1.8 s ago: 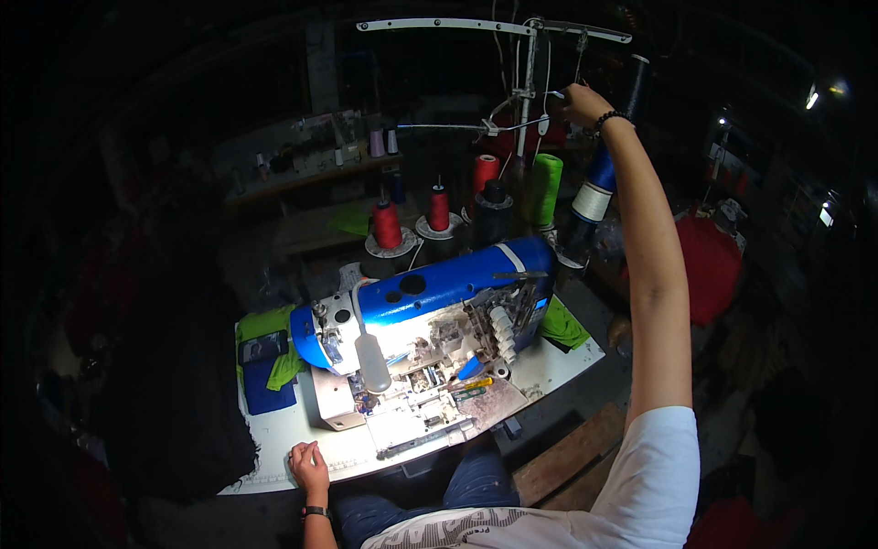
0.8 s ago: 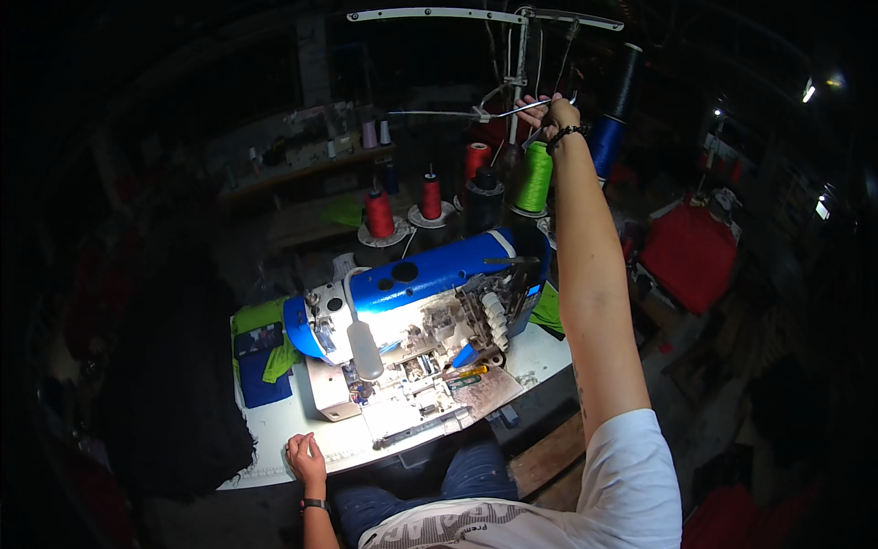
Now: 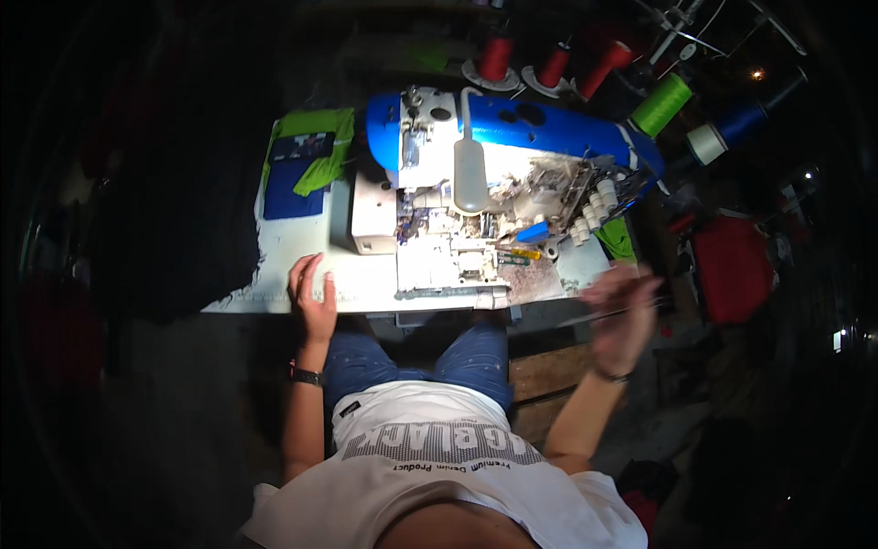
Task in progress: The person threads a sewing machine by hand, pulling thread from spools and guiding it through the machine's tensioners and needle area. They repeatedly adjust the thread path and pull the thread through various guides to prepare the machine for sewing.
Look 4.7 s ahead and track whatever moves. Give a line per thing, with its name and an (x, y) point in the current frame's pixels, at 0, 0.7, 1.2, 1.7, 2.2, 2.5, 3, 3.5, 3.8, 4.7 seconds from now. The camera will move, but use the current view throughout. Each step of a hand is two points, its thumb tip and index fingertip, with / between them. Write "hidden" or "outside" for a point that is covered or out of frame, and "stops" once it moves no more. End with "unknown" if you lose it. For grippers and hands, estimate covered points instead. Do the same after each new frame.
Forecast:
metal tweezers: (613, 312) (250, 313) (392, 246) (339, 304) (361, 329) (450, 346) (305, 347) (325, 341) (325, 318) (326, 249)
white hinged sewing machine cover: (450, 273) (450, 273) (450, 273) (450, 273) (449, 269) (448, 270) (447, 271) (440, 232) (448, 228) (448, 228)
left hand: (328, 275)/(319, 256) (257, 323)/(267, 330) (392, 250)/(403, 253) (352, 308)/(360, 324) (380, 335)/(388, 351) (463, 360)/(458, 380) (319, 340)/(326, 358) (332, 340)/(337, 351) (294, 345)/(297, 343) (319, 262)/(319, 248)
right hand: (682, 267)/(657, 235) (453, 348)/(447, 343) (448, 353)/(443, 349) (443, 320)/(447, 326) (431, 292)/(452, 301) (432, 293)/(448, 303) (430, 295)/(448, 303) (432, 235)/(456, 232) (452, 254)/(468, 254) (601, 211)/(591, 211)

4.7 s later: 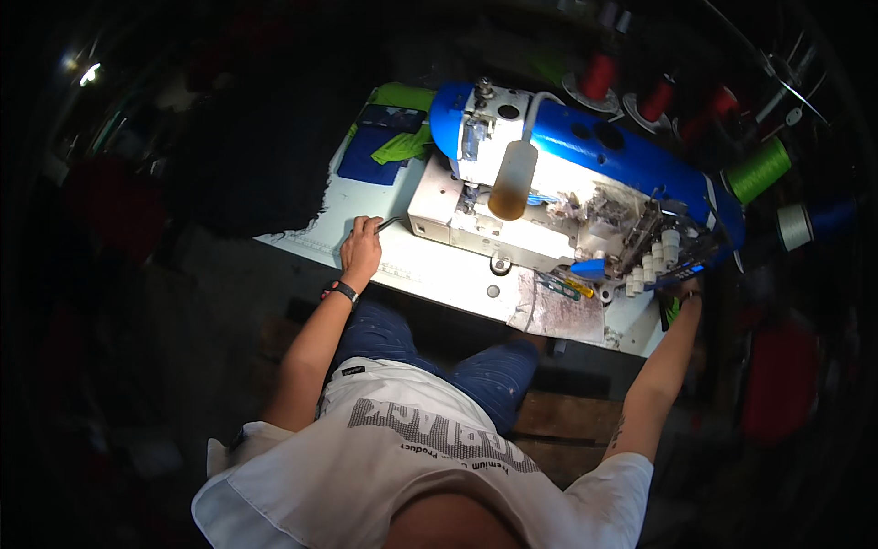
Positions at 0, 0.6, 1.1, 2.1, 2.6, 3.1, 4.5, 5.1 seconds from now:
metal tweezers: (386, 224) (373, 229) (371, 228) (383, 238) (382, 233) (367, 238) (482, 208) (483, 206)
left hand: (375, 233)/(379, 220) (366, 236)/(369, 225) (365, 234)/(368, 224) (374, 247)/(375, 237) (373, 243)/(374, 234) (371, 242)/(373, 232) (462, 190)/(461, 187) (453, 174)/(460, 178)
right hand: (671, 268)/(661, 265) (669, 249)/(661, 243) (682, 225)/(674, 224) unknown

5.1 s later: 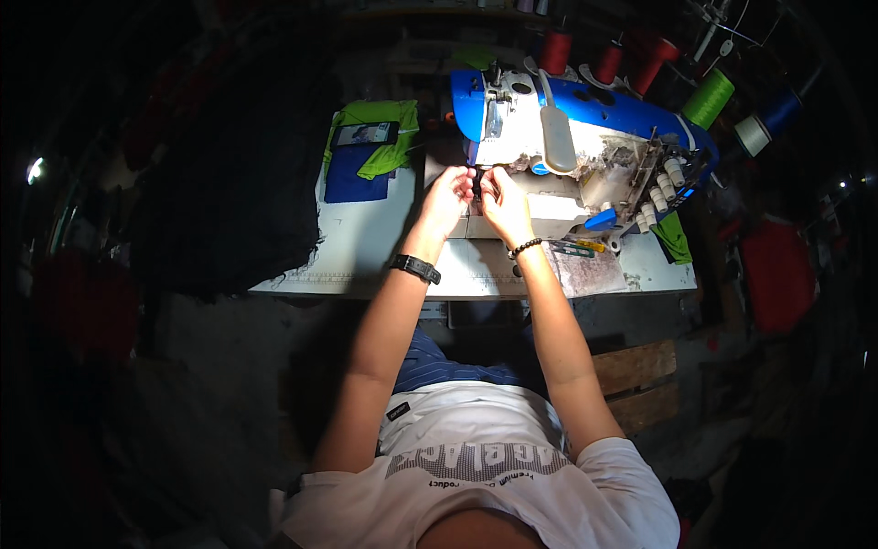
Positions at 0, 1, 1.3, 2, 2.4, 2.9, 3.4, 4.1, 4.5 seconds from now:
metal tweezers: (495, 191) hidden hidden (522, 303) (486, 274) (496, 378) (485, 247) (525, 332) (511, 262)
thin dark sewing thread: (477, 176) (475, 267) (480, 278) (493, 300) (483, 311) (472, 322) (466, 266) (478, 301) (473, 293)
left hand: (458, 168)/(466, 170) (451, 295)/(461, 300) (414, 206)/(427, 202) (459, 321)/(470, 315) (275, 359)/(292, 375) (479, 289)/(487, 286) (405, 413)/(420, 406) (460, 252)/(465, 259) (465, 325)/(472, 329)
right hand: (488, 187)/(485, 180) (501, 244)/(487, 203) (469, 259)/(463, 266) (505, 296)/(495, 287) (482, 264)/(472, 253) (482, 374)/(481, 380) (474, 214)/(460, 203) (515, 318)/(505, 315) (499, 229)/(486, 222)

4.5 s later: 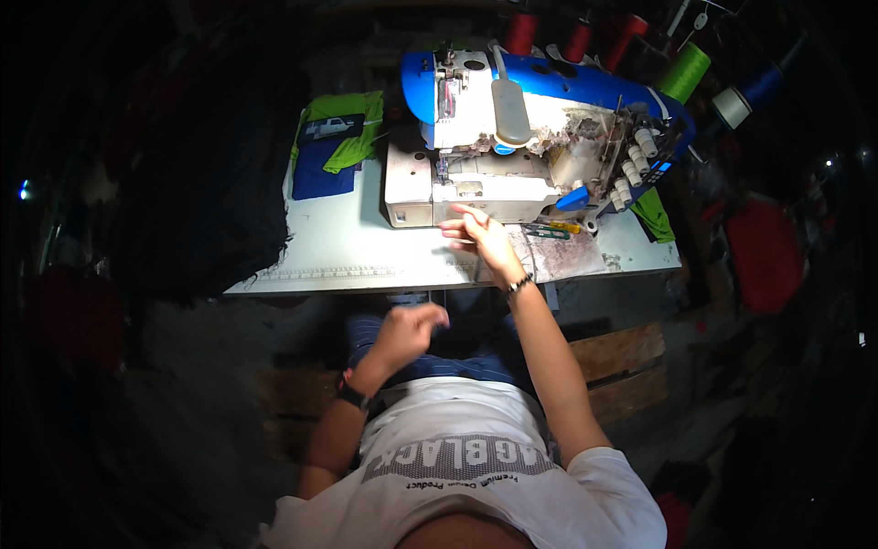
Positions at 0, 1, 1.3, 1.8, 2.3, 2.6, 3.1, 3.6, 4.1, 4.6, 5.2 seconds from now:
metal tweezers: (481, 247) (459, 314) (468, 306) (476, 246) (460, 234) (446, 178) (459, 259) (469, 335) (549, 268) (638, 182) (649, 187)
thin dark sewing thread: (443, 281) (437, 229) (433, 220) (432, 228) (423, 227) (423, 210) (436, 215) (434, 217) (422, 208) stops
left hand: (436, 315)/(444, 318) (440, 164)/(433, 164) (426, 163)/(432, 163) (410, 237)/(414, 238) (392, 222)/(398, 223) (385, 213)/(391, 214) (390, 210)/(396, 211) (400, 214)/(403, 215) stops
right hand: (467, 214)/(453, 207) (453, 309)/(446, 301) (464, 291)/(458, 290) (467, 217)/(455, 216) (440, 213)/(436, 213) (439, 178)/(453, 173) (454, 179)/(452, 181) (475, 332)/(467, 315) (609, 224)/(612, 213) (635, 171)/(644, 158) (637, 166)/(650, 165)

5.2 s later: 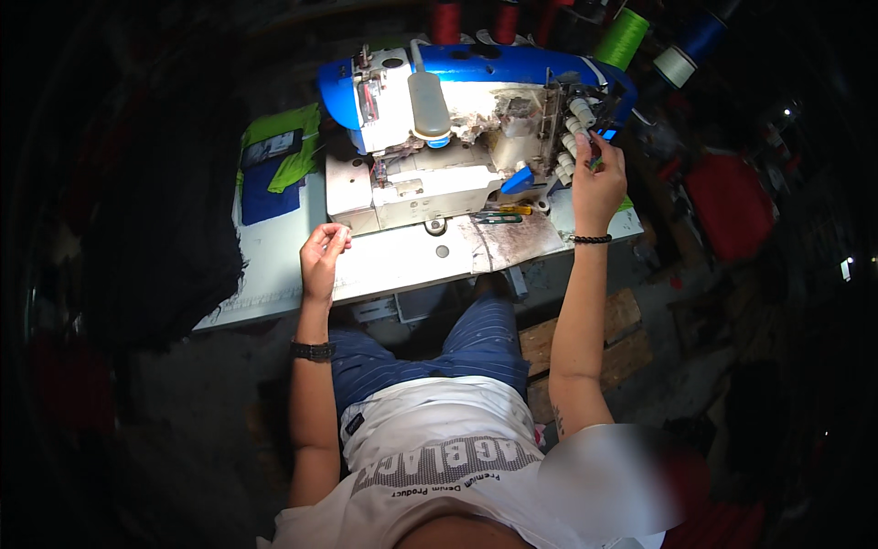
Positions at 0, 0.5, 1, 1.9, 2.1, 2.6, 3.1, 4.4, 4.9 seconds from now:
metal tweezers: (594, 158) (403, 274) (460, 232) (594, 138) (606, 140) hidden hidden (419, 257) (409, 257)
thin dark sewing thread: (368, 213) (366, 233) (376, 231) (371, 217) (371, 222) (382, 243) (380, 236) (386, 222) (377, 204)
left hand: (343, 231)/(346, 230) (344, 228)/(348, 227) (342, 229)/(346, 228) (352, 237)/(354, 237) (356, 245)/(357, 245) (383, 347)/(384, 349) (376, 351)/(375, 354) (273, 359)/(269, 352) (369, 183)/(366, 180)
right hand: (578, 138)/(592, 136) (405, 213)/(388, 222) (416, 264)/(405, 258) (584, 120)/(596, 113) (596, 124)/(604, 121) (433, 226)/(431, 221) (561, 127)/(585, 110) (399, 236)/(394, 245) (379, 214)/(374, 222)

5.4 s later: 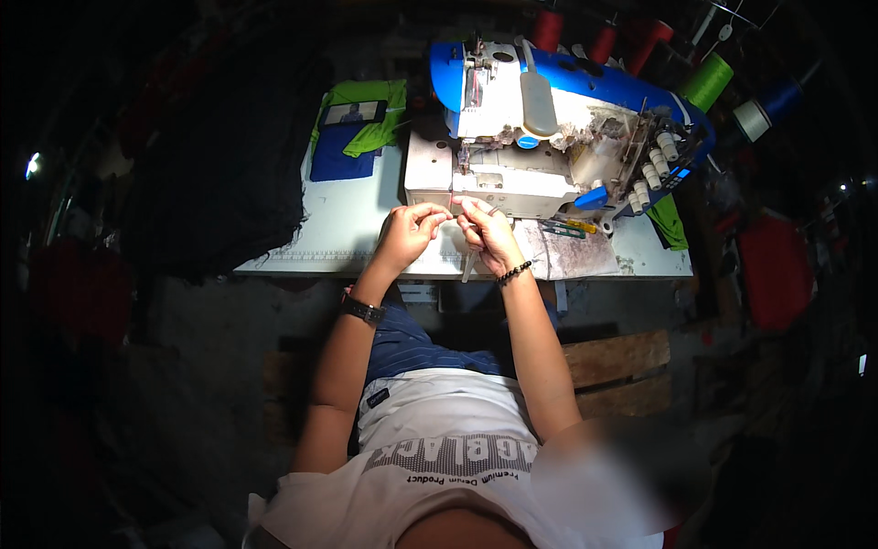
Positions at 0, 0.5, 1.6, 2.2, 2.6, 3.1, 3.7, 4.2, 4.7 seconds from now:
metal tweezers: (473, 253) (480, 255) (514, 262) (613, 221) (666, 198) (669, 191) stops
left hand: (442, 217)/(449, 218) (432, 226)/(435, 226) (419, 207)/(428, 211) (470, 234)/(480, 226) (455, 246)/(463, 236) (445, 243)/(449, 227) (408, 208)/(411, 192) (478, 231)/(479, 236) (476, 249)/(476, 255)
right hand: (469, 201)/(454, 202) (465, 209)/(458, 215) (482, 246)/(474, 249) (481, 289)/(472, 298) (664, 174)/(663, 183) (663, 166)/(663, 180) (662, 166)/(661, 179) (662, 166)/(660, 183) (655, 167)/(665, 169)

